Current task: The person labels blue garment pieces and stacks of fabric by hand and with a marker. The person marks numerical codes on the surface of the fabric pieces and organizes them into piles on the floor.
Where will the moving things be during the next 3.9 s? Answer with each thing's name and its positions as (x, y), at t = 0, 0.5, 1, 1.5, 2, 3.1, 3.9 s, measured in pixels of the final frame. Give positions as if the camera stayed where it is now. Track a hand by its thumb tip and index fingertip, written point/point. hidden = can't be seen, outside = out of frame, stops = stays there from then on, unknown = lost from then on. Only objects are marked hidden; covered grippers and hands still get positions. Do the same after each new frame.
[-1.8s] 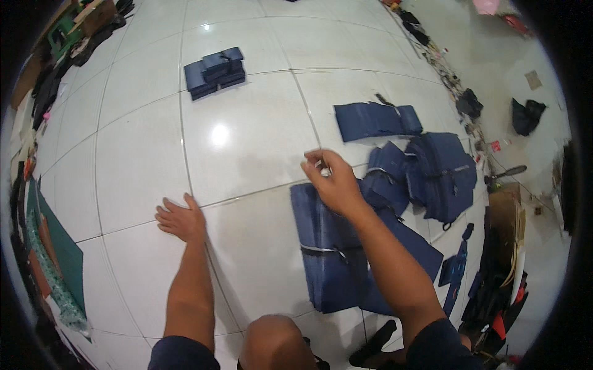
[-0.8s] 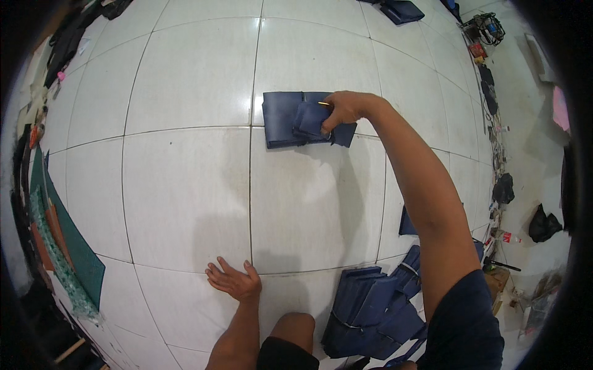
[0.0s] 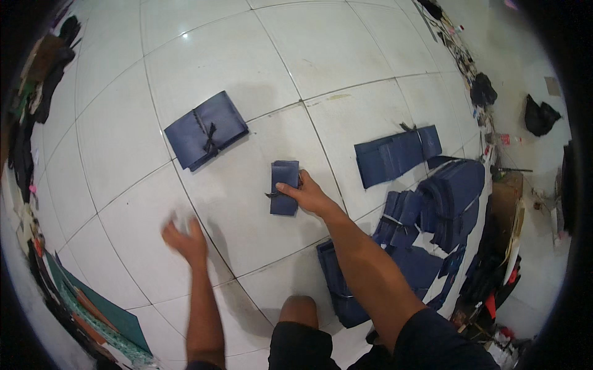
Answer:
small tied blue fabric bundle: (284, 188) (282, 185) (456, 323) (419, 355) (411, 322) (405, 318) (406, 319)
medium rectangular tied blue fabric bundle: (206, 130) (208, 139) (210, 209) (352, 346) (382, 330) (376, 325) (376, 325)
thin gold marking pen: hidden hidden hidden hidden (410, 321) (404, 333) (413, 324)
left hand: (194, 220)/(171, 215) (201, 137)/(196, 130) (206, 202)/(203, 195) (339, 357)/(328, 330) (383, 334)/(380, 319) (394, 330)/(400, 321) (397, 329)/(409, 317)
right hand: (279, 185)/(292, 175) (265, 184)/(282, 170) (429, 328)/(447, 287) (421, 351)/(415, 349) (412, 319)/(406, 314) (410, 335)/(404, 328) (412, 323)/(413, 321)

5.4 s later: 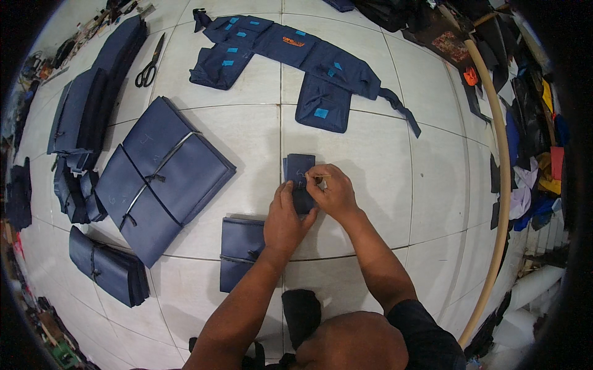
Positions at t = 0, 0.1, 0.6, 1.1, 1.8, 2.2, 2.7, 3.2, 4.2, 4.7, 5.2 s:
medium rectangular tied blue fabric bundle: (246, 255) (246, 255) (246, 255) (246, 255) (246, 255) (246, 255) (251, 252) (255, 246) (266, 244) (251, 248) (251, 248)
thin gold marking pen: (316, 179) (326, 177) (331, 185) (327, 184) (342, 194) (327, 209) (345, 217) (283, 245) (292, 256) (279, 247) (262, 242)
left hand: (315, 211)/(288, 183) (314, 211)/(289, 183) (313, 213)/(296, 186) (315, 211)/(296, 186) (314, 211)/(297, 185) (307, 210)/(289, 185) (224, 264)/(213, 247) (245, 266)/(224, 246) (250, 263)/(242, 251) (235, 263)/(230, 248) (235, 262)/(230, 247)
right hand: (309, 179)/(312, 174) (314, 179)/(318, 174) (316, 185)/(321, 180) (314, 185)/(317, 179) (328, 188)/(329, 185) (335, 207)/(326, 202) (352, 209)/(335, 206) (286, 258)/(281, 248) (286, 260)/(286, 247) (279, 253)/(272, 242) (256, 246)/(251, 239)

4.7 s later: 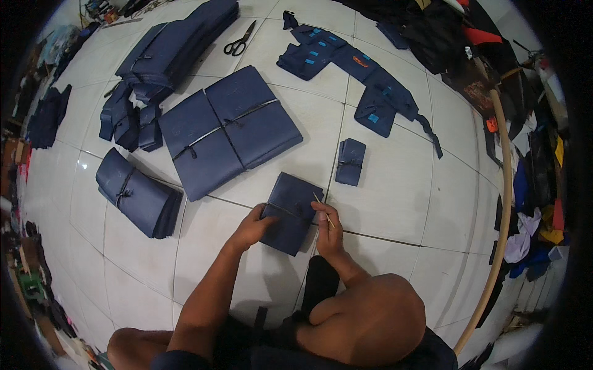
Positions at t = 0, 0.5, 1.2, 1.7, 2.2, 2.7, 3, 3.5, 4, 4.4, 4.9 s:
thin gold marking pen: (323, 209) (311, 200) (305, 198) (309, 204) (301, 197) (304, 194) (325, 197) (303, 223) (300, 224) (297, 226) (296, 228)
left hand: (278, 217)/(272, 207) (276, 217)/(272, 207) (274, 218)/(270, 209) (277, 221)/(271, 209) (279, 219)/(274, 208) (279, 218)/(273, 208) (279, 219)/(272, 207) (280, 208)/(277, 195) (268, 223)/(255, 209) stops
right hand: (323, 214)/(318, 204) (307, 202)/(302, 196) (299, 199)/(299, 194) (298, 206)/(300, 198) (294, 200)/(295, 193) (297, 198)/(299, 191) (313, 198)/(316, 194) (293, 226)/(295, 222) (289, 226)/(291, 221) stops

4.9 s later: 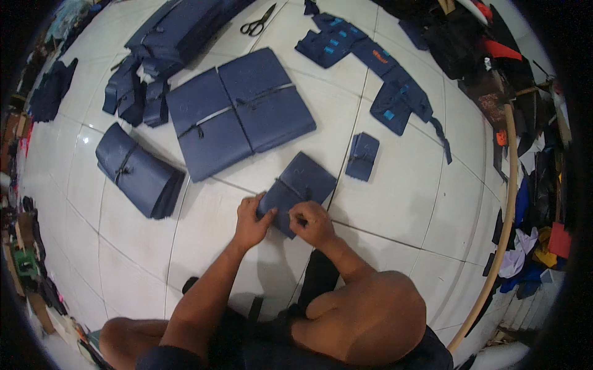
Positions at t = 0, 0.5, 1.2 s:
thin gold marking pen: (300, 218) (304, 216) (331, 212)
right hand: (292, 219)/(295, 213) (295, 216)/(298, 212) (333, 209)/(324, 207)

